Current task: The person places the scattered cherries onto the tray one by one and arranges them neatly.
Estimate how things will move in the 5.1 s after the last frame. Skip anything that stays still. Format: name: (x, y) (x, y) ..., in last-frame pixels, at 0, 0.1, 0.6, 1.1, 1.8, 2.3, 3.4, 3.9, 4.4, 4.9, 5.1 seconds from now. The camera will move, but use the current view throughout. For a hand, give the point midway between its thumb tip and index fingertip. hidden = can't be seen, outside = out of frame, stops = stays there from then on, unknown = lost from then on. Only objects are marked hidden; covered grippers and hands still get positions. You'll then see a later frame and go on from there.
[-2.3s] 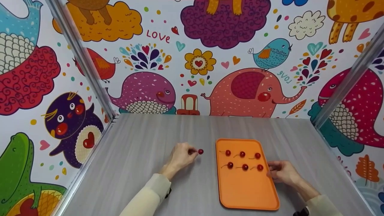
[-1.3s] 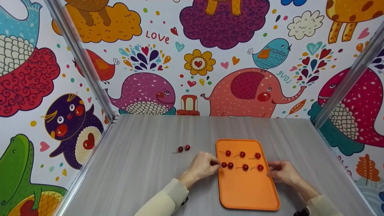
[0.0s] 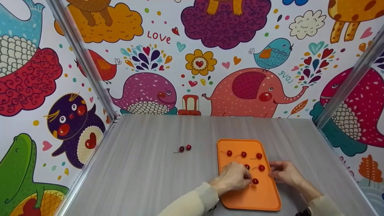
red cherry with stem: (255, 181) (257, 182) (263, 184) stops
left hand: (253, 185) (255, 186) (261, 188) (260, 188) (258, 190) (260, 190) (251, 180) (239, 172) (222, 163) (205, 162) (199, 161)

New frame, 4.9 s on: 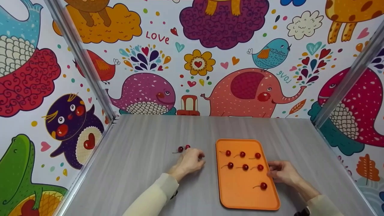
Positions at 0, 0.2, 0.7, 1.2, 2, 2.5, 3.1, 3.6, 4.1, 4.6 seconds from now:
dark red cherry with stem: (181, 149) (181, 149) (181, 149) (181, 149) (181, 149) (182, 149) (193, 150) (204, 153) (215, 156) (227, 163)
left hand: (204, 162) (198, 161) (184, 156) (177, 155) (178, 153) (180, 154) (190, 156) (201, 159) (212, 161) (224, 168)

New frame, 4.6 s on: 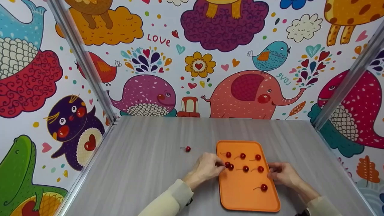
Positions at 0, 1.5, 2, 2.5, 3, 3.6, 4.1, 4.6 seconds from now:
dark red cherry with stem: (227, 164) (250, 189) stops
left hand: (225, 169) (246, 192) (248, 193) (246, 192) (246, 191) (242, 185) (225, 172) (208, 165)

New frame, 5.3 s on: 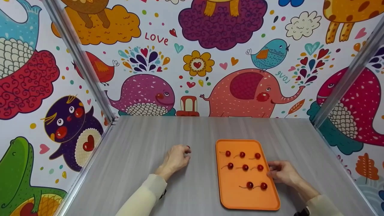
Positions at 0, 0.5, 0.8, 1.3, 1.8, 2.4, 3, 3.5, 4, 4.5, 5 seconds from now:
red cherry with stem: (188, 147) (188, 147) (188, 147) (188, 147) (187, 149) (193, 150) (204, 155) (216, 162) (226, 170) (232, 180) (234, 186)
left hand: (190, 157) (181, 152) (181, 150) (183, 151) (183, 152) (190, 154) (201, 158) (213, 165) (223, 172) (229, 182) (229, 188)

